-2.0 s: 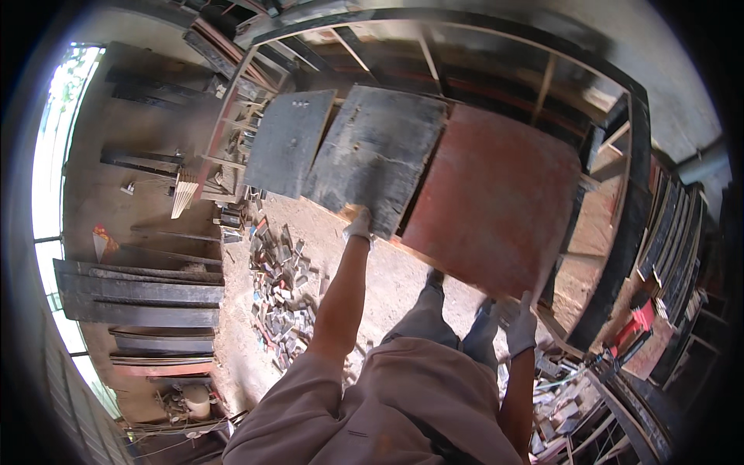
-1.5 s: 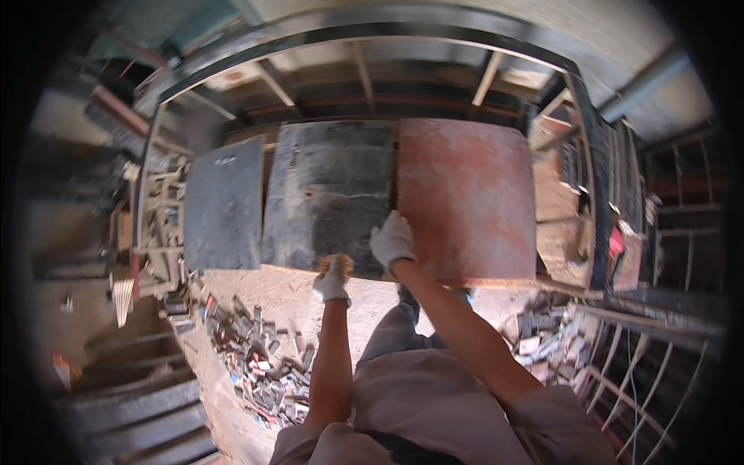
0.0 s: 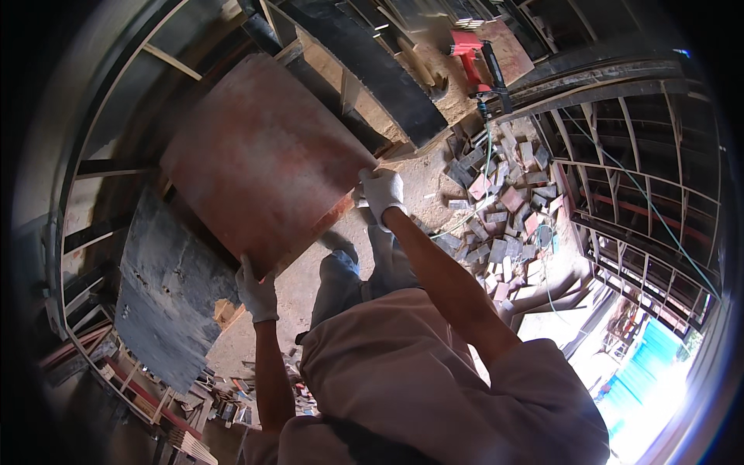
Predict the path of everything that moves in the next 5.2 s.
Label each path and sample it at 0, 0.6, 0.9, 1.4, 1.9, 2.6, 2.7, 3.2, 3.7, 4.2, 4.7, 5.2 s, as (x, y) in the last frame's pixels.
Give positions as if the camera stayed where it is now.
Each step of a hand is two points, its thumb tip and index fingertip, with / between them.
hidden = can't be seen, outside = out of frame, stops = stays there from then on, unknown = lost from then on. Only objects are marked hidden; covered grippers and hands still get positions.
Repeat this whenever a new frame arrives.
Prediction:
red pneumatic nail gun: (474, 60) (474, 60) (474, 60) (474, 60) (459, 45) (480, 195) (447, 219) (384, 195) (392, 192) (377, 195) (348, 224) (340, 248)
reddish plywood panel: (267, 157) (264, 162) (262, 164) (255, 165) (259, 157) (263, 165) (261, 168) (262, 171) (266, 170) (268, 171) (270, 176) (272, 184)
left hand: (272, 271)/(243, 253) (274, 269)/(242, 253) (269, 273)/(240, 256) (348, 198)/(324, 160) (348, 206)/(330, 172) (354, 192)/(334, 155) (354, 195)/(333, 158) (348, 193)/(337, 160) (348, 194)/(338, 159) (351, 195)/(336, 159) (279, 265)/(261, 239) (270, 270)/(255, 247)
right hand: (361, 172)/(363, 184) (371, 170)/(376, 155) (366, 172)/(371, 157) (381, 179)/(386, 169) (451, 74)/(464, 59) (496, 217)/(494, 226) (471, 238)/(469, 242) (432, 216)/(427, 199) (437, 238)/(436, 200) (457, 269)/(427, 218) (446, 278)/(406, 229) (407, 239)/(399, 232)

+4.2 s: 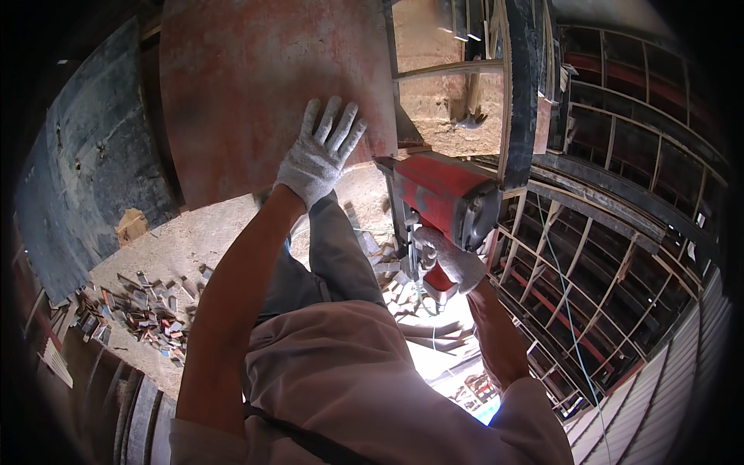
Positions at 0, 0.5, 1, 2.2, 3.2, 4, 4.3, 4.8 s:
red pneumatic nail gun: (439, 203) (424, 227) (399, 239) (389, 335) (364, 274) (280, 309) (275, 322) (304, 254)
reddish plywood panel: (277, 84) (280, 92) (274, 103) (254, 108) stops
left hand: (346, 165)/(362, 120) (224, 199)/(223, 158) (210, 200)/(209, 164) (348, 287)/(319, 248) (308, 334)/(291, 337) (307, 321)/(293, 322) (305, 322)/(292, 321) (293, 275)/(258, 243)
right hand: (426, 298)/(416, 233) (417, 304)/(399, 236) (399, 248)/(391, 235) (402, 285)/(387, 284) (377, 222)/(389, 240) (277, 254)/(305, 244) (287, 261)/(300, 247) (364, 186)/(359, 194)

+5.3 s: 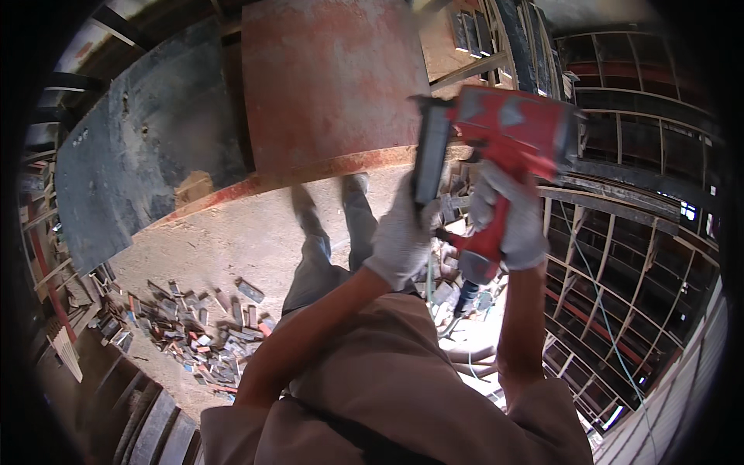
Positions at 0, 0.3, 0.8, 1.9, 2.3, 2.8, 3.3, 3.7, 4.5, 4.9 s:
red pneumatic nail gun: (494, 145) (495, 180) (463, 174) (476, 176) (444, 174) (438, 175) (415, 174) (410, 174) (351, 183) (341, 182)
left hand: (435, 205)/(409, 175) (452, 224)/(435, 204) (441, 217)/(421, 203) (448, 217)/(428, 204) (420, 220)/(399, 211) (411, 223)/(388, 212) (393, 224)/(373, 218) (386, 227)/(365, 220) (340, 232)/(322, 224) (330, 232)/(313, 224)
right hand: (485, 168)/(487, 180) (477, 208)/(474, 205) (450, 213)/(445, 208) (456, 215)/(455, 210) (429, 207)/(428, 216) (415, 212)/(414, 218) (395, 212)/(388, 217) (385, 214)/(387, 224) (332, 237)/(329, 233) (319, 223)/(321, 239)

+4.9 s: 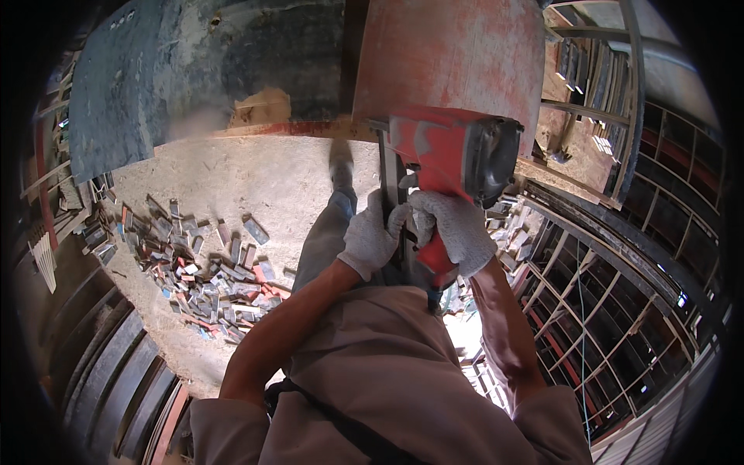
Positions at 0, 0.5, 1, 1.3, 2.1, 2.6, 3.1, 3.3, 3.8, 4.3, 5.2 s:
red pneumatic nail gun: (444, 165) (464, 171) (519, 212) (519, 237) (525, 237) (510, 222) (476, 231) (523, 222) (549, 201) (542, 212) (537, 204)
left hand: (405, 209)/(385, 192) (424, 212)/(402, 196) (467, 235)/(453, 204) (461, 153)/(489, 105) (440, 137)/(460, 99) (439, 137)/(461, 96) (437, 139)/(456, 101) (446, 137)/(469, 98) unknown
right hand: (418, 202)/(411, 219) (438, 202)/(435, 218) (490, 235)/(483, 240) (490, 279)/(499, 254) (521, 233)/(524, 209) (510, 235)/(507, 209) (482, 280)/(478, 265) (507, 253)/(513, 234) (519, 259)/(519, 217) (511, 245)/(510, 229) (515, 239)/(514, 224)

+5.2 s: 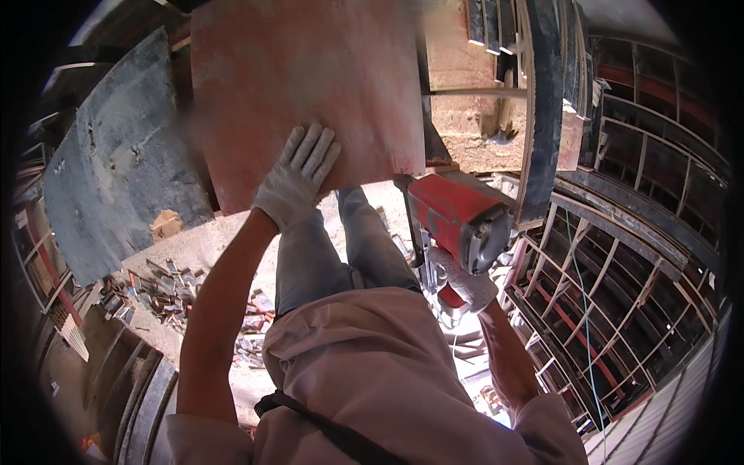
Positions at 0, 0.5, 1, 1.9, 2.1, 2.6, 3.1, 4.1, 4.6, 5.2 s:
red pneumatic nail gun: (456, 221) (441, 220) (481, 39) (453, 1) outside (302, 11) outside (397, 3) (430, 3) (259, 3)
reddish plywood panel: (308, 91) (308, 91) (315, 80) (306, 74) (303, 77) (289, 75) (297, 73) (296, 74) (303, 76) (303, 80)
left hand: (329, 193)/(335, 145) (315, 158)/(314, 109) (266, 11)/(258, 1) (265, 17)/(256, 22) (266, 17)/(259, 22) outside outside outside outside (139, 44)/(137, 38)
right hand: (430, 268)/(432, 249) (418, 238)/(421, 238) (455, 93)/(438, 85) (441, 39)/(435, 45) (444, 40)/(439, 38) (286, 72)/(289, 65) (261, 44)/(261, 54) (372, 91)/(384, 52) (415, 39)/(413, 48) (247, 77)/(260, 59)

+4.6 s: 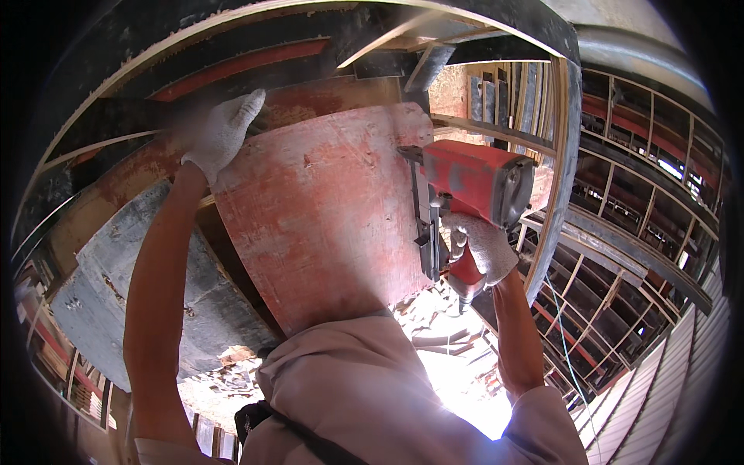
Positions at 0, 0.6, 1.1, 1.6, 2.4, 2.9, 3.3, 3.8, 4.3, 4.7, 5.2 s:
red pneumatic nail gun: (468, 192) (328, 231) (351, 234) (377, 274) (377, 297) (377, 297) (377, 297) (377, 297) (377, 297) (400, 293) (392, 271)
dark plywood panel with chipped edge: (180, 285) (180, 285) (180, 285) (170, 299) (184, 280) (185, 260) (192, 239) (191, 256) (187, 289) (197, 312) (204, 320)
left hand: (258, 97)/(265, 110) (136, 199)/(127, 185) (149, 258)/(126, 249) (151, 262)/(129, 246) (173, 341)/(180, 343) (176, 340)/(182, 331) (193, 336)/(195, 326) (179, 334)/(184, 326) (199, 367)/(174, 356) (195, 356)/(169, 345) (197, 355)/(175, 350)
right hand: (448, 218)/(441, 213) (342, 310)/(320, 253) (360, 288)/(347, 250) (372, 271)/(397, 242) (277, 318)/(291, 304) (286, 298)/(285, 309) (294, 285)/(295, 289) (290, 310)/(292, 313) (287, 308)/(290, 314) (342, 269)/(393, 250) (371, 277)/(415, 247)

